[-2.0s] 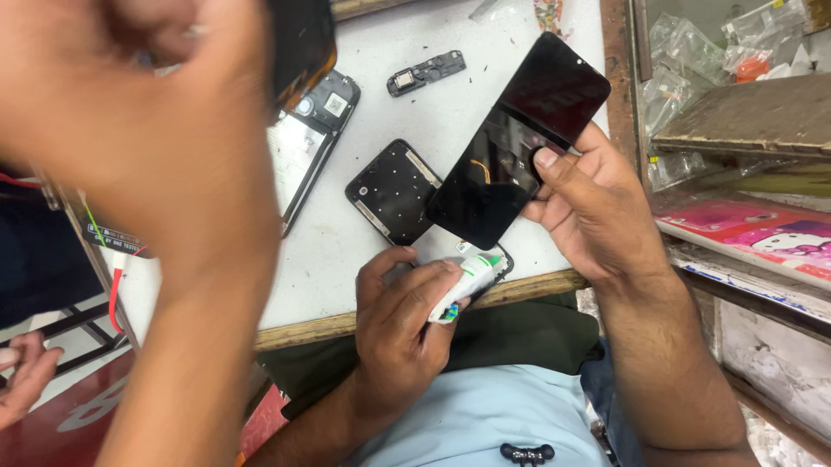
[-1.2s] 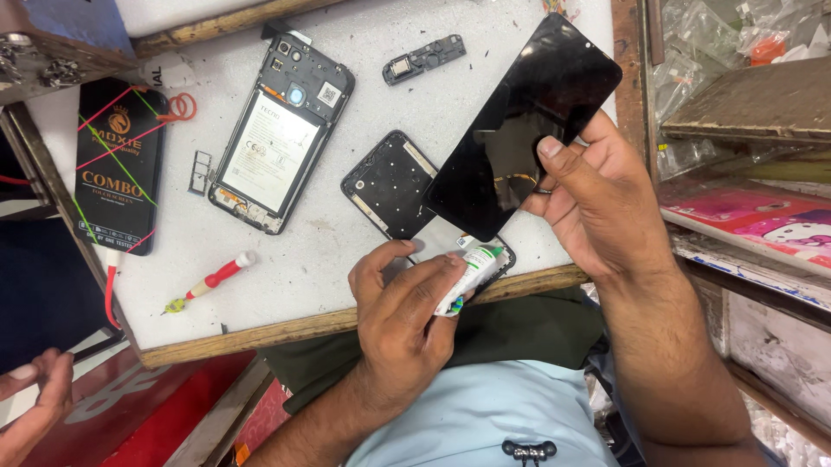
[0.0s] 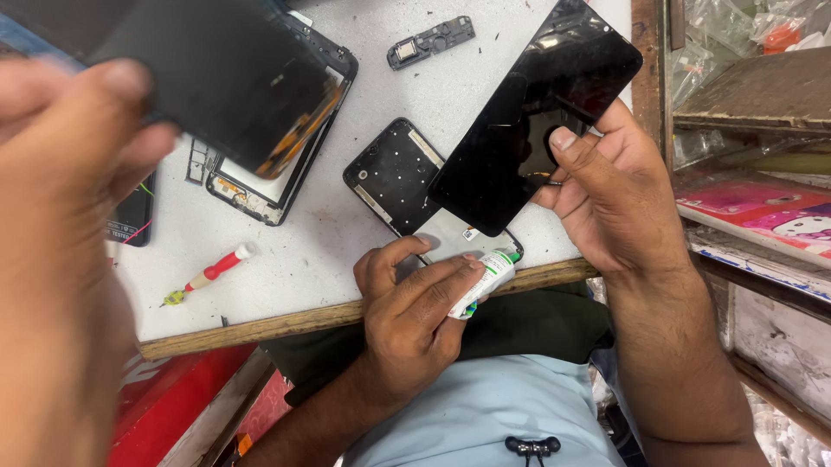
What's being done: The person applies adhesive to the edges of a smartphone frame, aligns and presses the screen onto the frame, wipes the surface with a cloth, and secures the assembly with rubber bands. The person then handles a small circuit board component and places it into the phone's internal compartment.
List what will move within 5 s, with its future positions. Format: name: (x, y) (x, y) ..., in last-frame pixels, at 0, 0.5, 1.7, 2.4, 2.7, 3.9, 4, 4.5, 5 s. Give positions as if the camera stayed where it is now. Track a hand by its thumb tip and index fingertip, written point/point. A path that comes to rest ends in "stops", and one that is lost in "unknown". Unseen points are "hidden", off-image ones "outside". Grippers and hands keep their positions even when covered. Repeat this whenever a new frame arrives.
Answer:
white and green glue tube: (483, 282) (474, 286) (454, 299) (438, 307) (431, 310) (421, 331) (426, 330) stops
left hand: (463, 295)/(478, 261) (460, 298)/(470, 268) (439, 308)/(450, 277) (424, 319)/(430, 285) (416, 320)/(426, 288) (423, 336)/(414, 307) (421, 337)/(417, 309) (415, 331)/(418, 304) (409, 334)/(416, 304)

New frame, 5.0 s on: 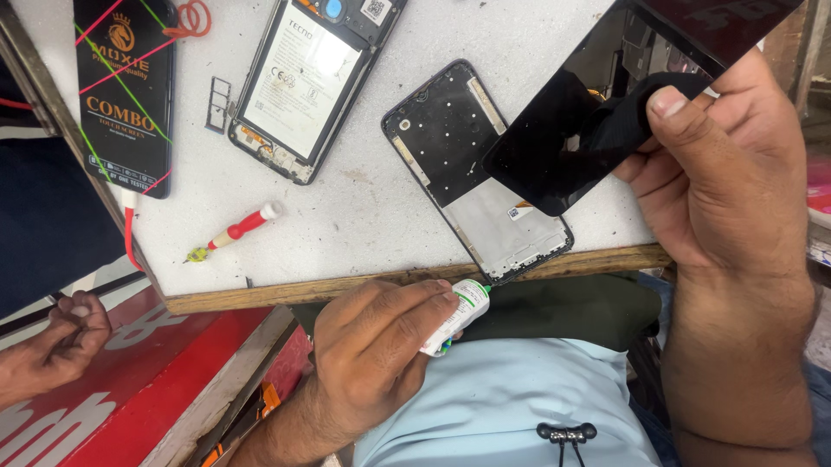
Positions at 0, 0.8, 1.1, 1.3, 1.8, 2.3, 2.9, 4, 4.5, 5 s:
black phone screen: (640, 83) (643, 83) (638, 82) (640, 82) (639, 83) (638, 83) (641, 85) (642, 94) stops
white and green glue tube: (456, 315) (455, 312) (453, 313) (452, 313) (450, 311) (447, 305) (437, 295) (346, 216) stops
left hand: (436, 320)/(448, 293) (431, 321)/(447, 290) (442, 317)/(445, 292) (438, 317)/(446, 291) (435, 315)/(443, 290) (427, 309)/(439, 285) (408, 302)/(429, 274) (267, 190)/(232, 158) (253, 167)/(249, 152) (262, 176)/(255, 150)
right hand: (667, 92)/(650, 56) (666, 93)/(653, 58) (665, 92)/(646, 60) (663, 94)/(650, 62) (662, 94)/(649, 62) (664, 92)/(645, 56) (665, 94)/(650, 58) (681, 119)/(671, 42) (682, 112)/(672, 60) (680, 118)/(666, 69)

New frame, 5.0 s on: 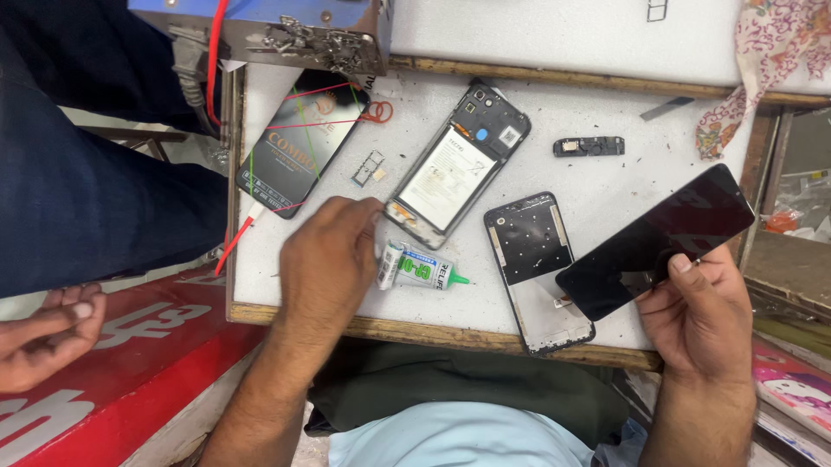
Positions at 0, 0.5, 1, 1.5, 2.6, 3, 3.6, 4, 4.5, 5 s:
black phone screen: (654, 243) (657, 241) (665, 243) (676, 290) (676, 314) (678, 311) (678, 308) (667, 300) (661, 285) (580, 269)
white and green glue tube: (418, 269) (418, 269) (418, 269) (413, 273) hidden hidden hidden (405, 268) (355, 260) (349, 284)
opened phone body with white battery: (457, 165) (483, 173) stops
red and white screwdriver: hidden (340, 256) (300, 229) stops
left hand: (374, 221)/(376, 200) (328, 275)/(326, 251) (286, 253)/(275, 236) (391, 259)/(387, 236) (554, 153)/(560, 139) (618, 155)/(616, 147) (599, 167)/(591, 156) (395, 293)/(396, 244) (372, 299)/(354, 254) (552, 263)/(546, 208)
right hand: (681, 261)/(670, 228) (682, 266)/(676, 240) (685, 259)/(680, 236) (691, 292)/(691, 282) (702, 317)/(702, 300) (704, 313)/(705, 299) (699, 314)/(699, 302) (694, 308)/(692, 304) (686, 300)/(678, 278) (604, 270)/(596, 242)

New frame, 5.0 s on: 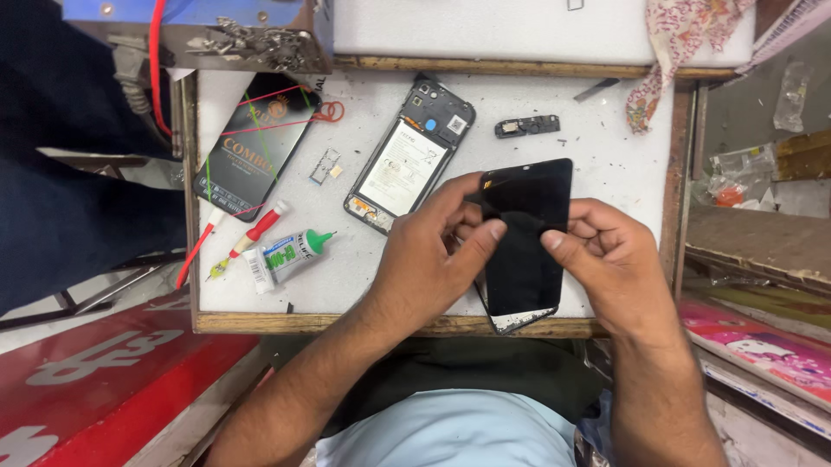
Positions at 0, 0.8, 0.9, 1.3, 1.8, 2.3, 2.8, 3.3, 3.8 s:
black phone screen: (525, 236) (507, 238) (528, 235) (619, 248) (620, 254) (610, 263) (522, 269) stops
black and silver phone frame: (514, 301) (545, 274) (513, 234) (533, 240) (535, 237) (529, 245) (511, 229) stops
floral cloth: (678, 45) (678, 45) (678, 45) (678, 45) (690, 42) (287, 319) (455, 306) (457, 292) (460, 286)
left hand: (496, 231)/(485, 181) (476, 256)/(470, 234) (500, 251)/(495, 236) (578, 45)/(573, 34) outside (380, 319)/(365, 314) (485, 281)/(491, 268) (486, 296)/(484, 272) (487, 293)/(482, 271)
right hand: (547, 235)/(538, 212) (541, 312)/(568, 219) (521, 293)/(585, 198) (545, 284)/(660, 203) (551, 290)/(664, 217) (545, 290)/(626, 230) (518, 293)/(539, 256) (512, 295)/(534, 261) (511, 291)/(536, 261)

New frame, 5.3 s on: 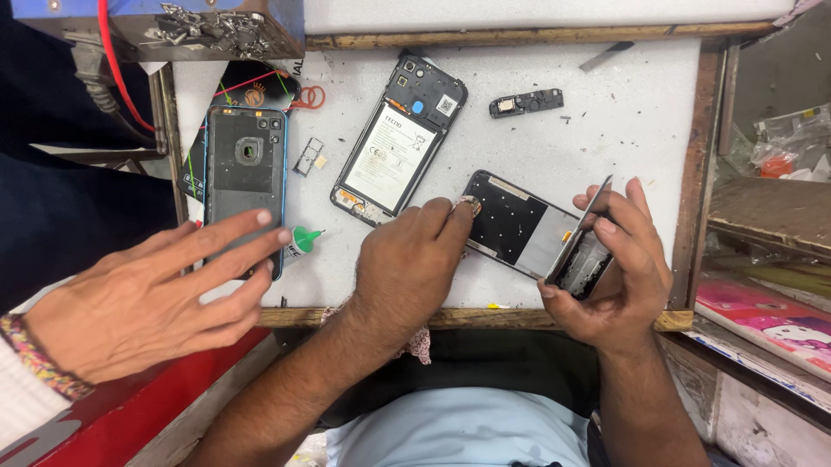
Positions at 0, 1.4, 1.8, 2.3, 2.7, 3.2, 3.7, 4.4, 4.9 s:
black phone screen: (578, 232) (598, 229) (597, 223) (598, 227) (607, 223) (605, 220) (555, 214) (554, 203) (543, 204)
black and silver phone frame: (535, 235) (534, 232) (533, 230) (533, 228) (533, 229) (530, 232) (506, 224) (509, 213) (490, 196)
floral cloth: (415, 340) (416, 329) (419, 330) (421, 336) (406, 332) (374, 327) outside outside outside
left hand: (456, 235)/(463, 207) (444, 236)/(460, 203) (450, 228)/(457, 204) (459, 238)/(461, 204) (447, 247)/(461, 214) (345, 348)/(377, 307) (609, 48)/outside outside outside
right hand: (541, 277)/(596, 221) (552, 275)/(611, 213) (552, 274)/(610, 210) (552, 275)/(612, 211) (557, 274)/(620, 210) (555, 272)/(617, 207) (527, 257)/(604, 193) (532, 242)/(601, 185) (522, 247)/(595, 180)

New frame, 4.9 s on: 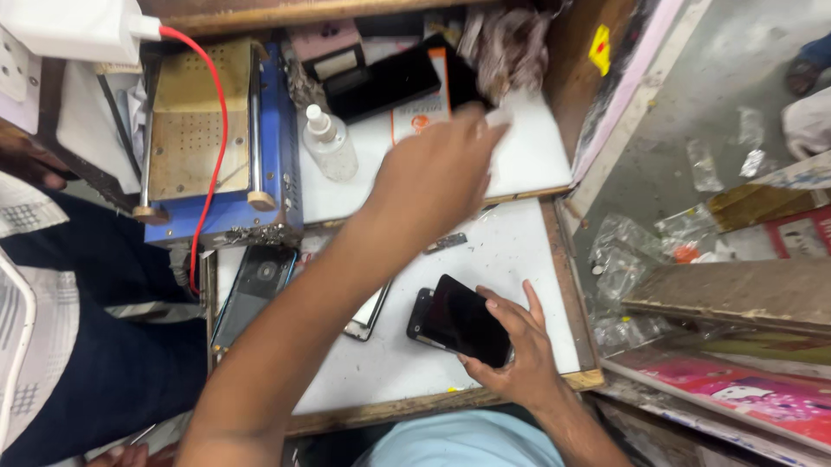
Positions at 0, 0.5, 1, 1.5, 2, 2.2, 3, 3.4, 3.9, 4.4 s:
black phone screen: (465, 320) (467, 342) (486, 343) (485, 349) (483, 348) (483, 346) (483, 349) (476, 356) (475, 364) (475, 376)
black and silver phone frame: (428, 320) (467, 320) (503, 320) (496, 325) (493, 324) (491, 324) (484, 325) (472, 331) (473, 344) (475, 379)
left hand: (477, 180)/(499, 128) (441, 371)/(462, 330) (461, 376)/(474, 331) (465, 388)/(470, 339) (469, 389)/(472, 339) (469, 390)/(474, 340) (465, 387)/(461, 336) (398, 371)/(383, 340) (434, 373)/(407, 345) (436, 400)/(432, 368)
right hand: (462, 355)/(489, 300) (468, 388)/(475, 315) (573, 358)/(573, 332) (566, 365)/(563, 324) (552, 374)/(546, 355) (536, 381)/(536, 361) (533, 369)/(535, 359) (531, 369)/(536, 361) (526, 383)/(540, 341) (516, 374)/(506, 356)

